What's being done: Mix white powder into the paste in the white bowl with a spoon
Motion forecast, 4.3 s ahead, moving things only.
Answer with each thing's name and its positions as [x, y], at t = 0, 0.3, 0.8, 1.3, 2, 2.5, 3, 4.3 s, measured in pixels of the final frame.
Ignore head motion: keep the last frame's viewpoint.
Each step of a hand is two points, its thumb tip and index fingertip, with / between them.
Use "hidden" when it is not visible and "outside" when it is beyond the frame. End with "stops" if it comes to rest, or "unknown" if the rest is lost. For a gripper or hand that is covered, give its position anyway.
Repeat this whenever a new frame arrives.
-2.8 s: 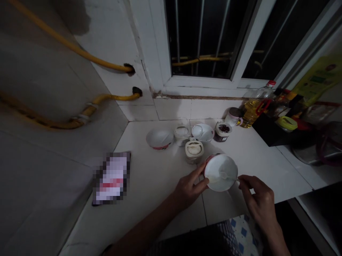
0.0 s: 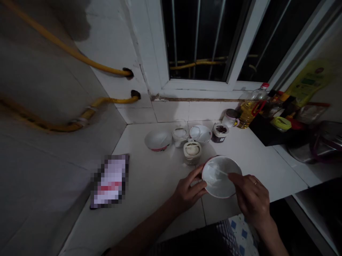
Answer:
small white plastic spoon: [223, 173] [222, 190] [221, 184] [230, 199] [229, 165] [217, 180] [219, 177] [218, 174]
left hand: [207, 189]/[208, 185] [208, 188]/[208, 185] [207, 187]/[207, 184] [208, 188]/[208, 184] [209, 187]/[207, 184] [208, 186]/[206, 182] [205, 184]/[210, 175] [207, 183]/[208, 181]
right hand: [238, 187]/[228, 179] [240, 198]/[230, 194] [240, 193]/[231, 188] [245, 196]/[231, 193] [238, 177]/[234, 172] [233, 185]/[221, 180] [232, 186]/[223, 181] [227, 177]/[224, 176]

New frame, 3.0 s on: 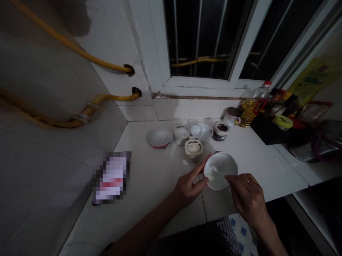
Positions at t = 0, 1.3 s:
right hand: [234, 184]/[225, 179] [229, 175]/[225, 174]

